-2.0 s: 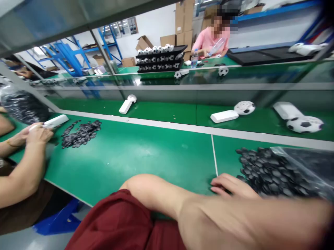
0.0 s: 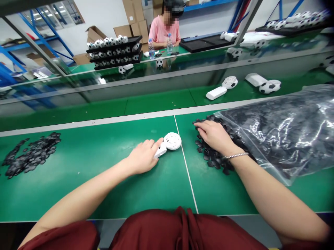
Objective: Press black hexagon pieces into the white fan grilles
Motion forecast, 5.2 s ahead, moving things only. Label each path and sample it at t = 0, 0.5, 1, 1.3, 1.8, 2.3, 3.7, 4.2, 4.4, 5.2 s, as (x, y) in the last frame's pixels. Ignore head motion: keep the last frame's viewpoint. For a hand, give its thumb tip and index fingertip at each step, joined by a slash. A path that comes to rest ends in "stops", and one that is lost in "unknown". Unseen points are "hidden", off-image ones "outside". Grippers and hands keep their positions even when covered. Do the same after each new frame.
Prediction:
black hexagon piece: (196, 124) (185, 141) (177, 150) (178, 150) (178, 150) (173, 147) (173, 151) (172, 151) (172, 152) (169, 153)
black hexagon piece: hidden hidden hidden hidden hidden (197, 140) (183, 149) (183, 150) (182, 150) (179, 150)
left hand: (157, 158)/(162, 140) (179, 153)/(177, 133) (180, 154)/(177, 134) (179, 153)/(177, 135) (174, 152)/(176, 132) (168, 147)/(176, 132) (184, 156)/(178, 136) (185, 153)/(177, 139) (183, 153)/(177, 139) (178, 152)/(176, 139)
right hand: (199, 128)/(194, 126) (188, 143)/(184, 141) (181, 152)/(180, 153) (181, 151)/(180, 138) (194, 136)/(193, 136) (198, 141)/(198, 141) (184, 149)/(185, 149) (183, 150)/(187, 150) (182, 150)/(185, 151) (178, 149)/(184, 151)

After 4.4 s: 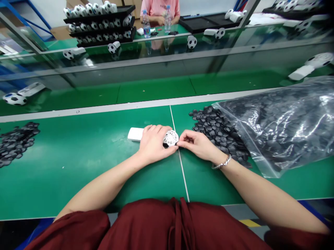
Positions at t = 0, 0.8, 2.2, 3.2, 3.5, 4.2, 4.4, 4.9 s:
white soccer-ball fan shell with grille: (159, 138) (158, 137) (163, 130) stops
black hexagon piece: (176, 144) (173, 144) (165, 148) (162, 148) (162, 147) (163, 148) (163, 148) hidden
black hexagon piece: hidden hidden (184, 133) (180, 140) (178, 143) (175, 148) (174, 147) (172, 146)
left hand: (177, 147)/(172, 131) (173, 146)/(170, 132) (170, 151)/(177, 136) (166, 151)/(176, 137) (169, 151)/(175, 137) (176, 153)/(177, 139) (173, 151)/(177, 139) (171, 150)/(176, 139)
right hand: (177, 144)/(180, 144) (173, 142)/(179, 144) (186, 136)/(189, 137) (181, 142)/(181, 141) (180, 145)/(180, 145) (178, 149)/(173, 150) (176, 146)/(175, 147) (172, 146)/(178, 143)

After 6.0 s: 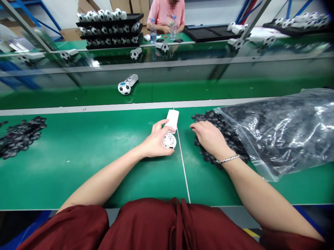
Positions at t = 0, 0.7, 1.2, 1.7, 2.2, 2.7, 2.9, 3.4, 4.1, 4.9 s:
white soccer-ball fan shell with grille: (171, 130) (178, 131) (179, 132) (164, 117) (111, 77) (201, 80) stops
black hexagon piece: (192, 127) (176, 143) (175, 143) (158, 131) hidden hidden hidden hidden hidden hidden
left hand: (172, 151)/(175, 134) (177, 148)/(175, 134) (174, 145)/(175, 134) (161, 123)/(159, 117) (130, 99)/(120, 88) (129, 101)/(120, 93) (131, 104)/(123, 97) (140, 118)/(133, 109) (135, 119)/(128, 113) (204, 161)/(215, 148)
right hand: (194, 129)/(190, 128) (178, 144)/(177, 144) (175, 143)/(179, 142) (178, 139)/(181, 142) (176, 145)/(179, 149) (176, 148)/(177, 150) (176, 149)/(177, 152) (175, 149)/(175, 150) (165, 166)/(168, 162) (173, 185)/(172, 178)

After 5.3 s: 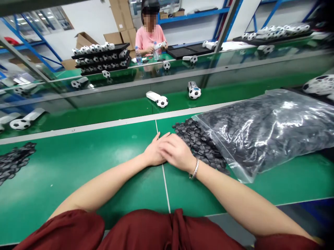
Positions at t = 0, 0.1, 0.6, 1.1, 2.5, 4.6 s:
left hand: (172, 154)/(176, 143) (172, 152)/(173, 139) (172, 155)/(175, 149) (166, 145)/(168, 142) (164, 143)/(165, 143) (284, 182)/(333, 175)
right hand: (159, 150)/(158, 148) (167, 138)/(166, 134) (175, 134)/(176, 132) (173, 136)/(172, 135) (166, 146)/(164, 143) unknown

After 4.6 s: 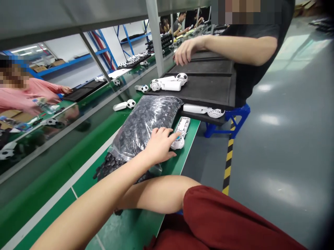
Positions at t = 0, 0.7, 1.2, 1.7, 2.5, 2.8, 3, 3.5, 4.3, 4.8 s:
soccer-ball fan shell with blue center: (180, 133) (155, 156) outside outside (51, 246) outside outside outside outside (67, 234)
black hexagon piece: hidden hidden (99, 193) (96, 202) (97, 210) (98, 207) (98, 204) (95, 206) (94, 217) (94, 222)
left hand: (174, 154)/(180, 134) (158, 188)/(155, 155) outside/(50, 236) outside/(60, 230) (85, 245)/(63, 225) (87, 244)/(67, 230) (88, 247)/(66, 229) (18, 218)/outside outside (91, 242)/(78, 219)

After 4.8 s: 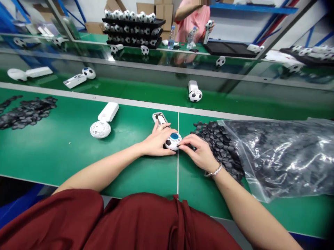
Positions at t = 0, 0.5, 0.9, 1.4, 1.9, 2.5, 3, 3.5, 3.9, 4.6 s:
soccer-ball fan shell with blue center: (80, 77) (80, 77) (80, 77) (80, 77) (80, 77) (80, 77) (80, 77) (80, 77) (80, 77) (153, 87)
black hexagon piece: (179, 145) (178, 149) (178, 147) (178, 147) (177, 147) (176, 146) (162, 141) (162, 141) (165, 143) (165, 143)
left hand: (176, 153)/(179, 134) (179, 156)/(179, 137) (179, 152)/(179, 137) (179, 152)/(179, 138) (176, 154)/(179, 138) (173, 153)/(178, 137) (167, 149)/(174, 132) (164, 150)/(175, 133) (168, 116)/(163, 98) (150, 98)/(145, 89)
right hand: (180, 146)/(179, 146) (180, 149)/(179, 150) (179, 147)/(181, 147) (178, 147)/(178, 137) (176, 149)/(179, 137) (179, 144)/(181, 135) (191, 143)/(187, 141) (194, 142)/(195, 141) (193, 139)/(193, 139) (192, 135)/(190, 133)

